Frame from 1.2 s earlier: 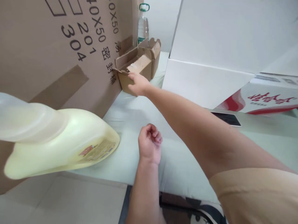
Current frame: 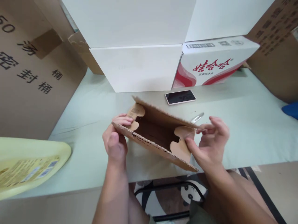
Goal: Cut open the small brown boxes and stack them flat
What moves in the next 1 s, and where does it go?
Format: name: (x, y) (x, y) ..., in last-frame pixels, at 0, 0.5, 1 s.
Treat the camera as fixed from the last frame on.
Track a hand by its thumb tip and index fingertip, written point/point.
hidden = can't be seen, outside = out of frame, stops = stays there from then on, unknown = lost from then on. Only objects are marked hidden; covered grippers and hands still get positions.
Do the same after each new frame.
small taped brown box: (158, 134) (157, 139) (150, 119)
left hand: (113, 128)/(130, 127) (124, 122)/(128, 119) (125, 120)/(135, 129)
right hand: (186, 136)/(202, 119) (194, 140)/(186, 123) (181, 161)/(177, 133)

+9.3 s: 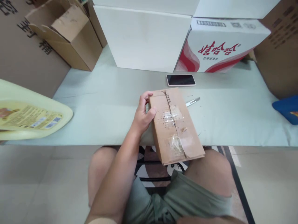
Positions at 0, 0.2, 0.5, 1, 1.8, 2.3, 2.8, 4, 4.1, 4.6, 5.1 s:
small taped brown box: (175, 126) (175, 124) (175, 124) (173, 120) (159, 108) (158, 108) (157, 108) (159, 101) stops
white utility knife: (193, 101) (193, 101) (193, 98) (188, 102) (171, 89) (169, 85) (171, 87) (209, 90) (208, 89) (208, 86) (205, 78)
left hand: (155, 109)/(152, 95) (154, 105)/(153, 92) (153, 105)/(159, 97) (154, 103)/(160, 94) (140, 96)/(140, 86) (137, 95)/(138, 86) (136, 95)/(137, 86) (141, 94)/(137, 84) stops

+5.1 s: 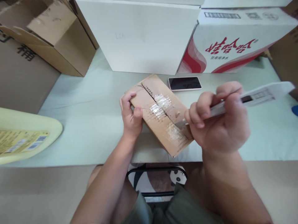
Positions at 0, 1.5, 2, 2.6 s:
small taped brown box: (161, 114) (147, 103) (156, 101) (157, 101)
white utility knife: (237, 103) (185, 112) (204, 101) (186, 98)
left hand: (138, 108)/(135, 94) (120, 99)/(128, 102) (132, 100)/(143, 104) (142, 146)/(136, 102)
right hand: (229, 86)/(221, 100) (181, 98)/(172, 100) (182, 105)/(181, 99) (175, 103)/(172, 95)

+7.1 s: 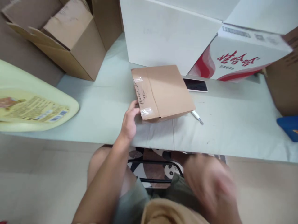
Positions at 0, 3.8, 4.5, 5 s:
small taped brown box: (162, 93) (170, 160) (168, 143) (171, 132)
right hand: (178, 164)/(172, 153) (194, 135)/(192, 127) (208, 120)/(196, 123) (202, 117)/(195, 118)

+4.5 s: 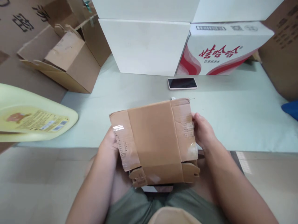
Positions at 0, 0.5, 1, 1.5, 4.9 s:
small taped brown box: (155, 142) (157, 131) (157, 128) (157, 127) hidden
left hand: (130, 122)/(131, 121) (133, 123)/(135, 121) (136, 121)/(136, 117) (137, 120)/(136, 116) unknown
right hand: (188, 115)/(182, 120) (183, 113)/(182, 116) (188, 111)/(188, 118) (190, 113)/(189, 118) (208, 60)/(204, 62)

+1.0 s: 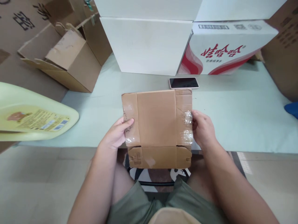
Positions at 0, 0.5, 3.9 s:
right hand: (189, 111)/(190, 118) (192, 113)/(191, 118) (211, 59)/(206, 62)

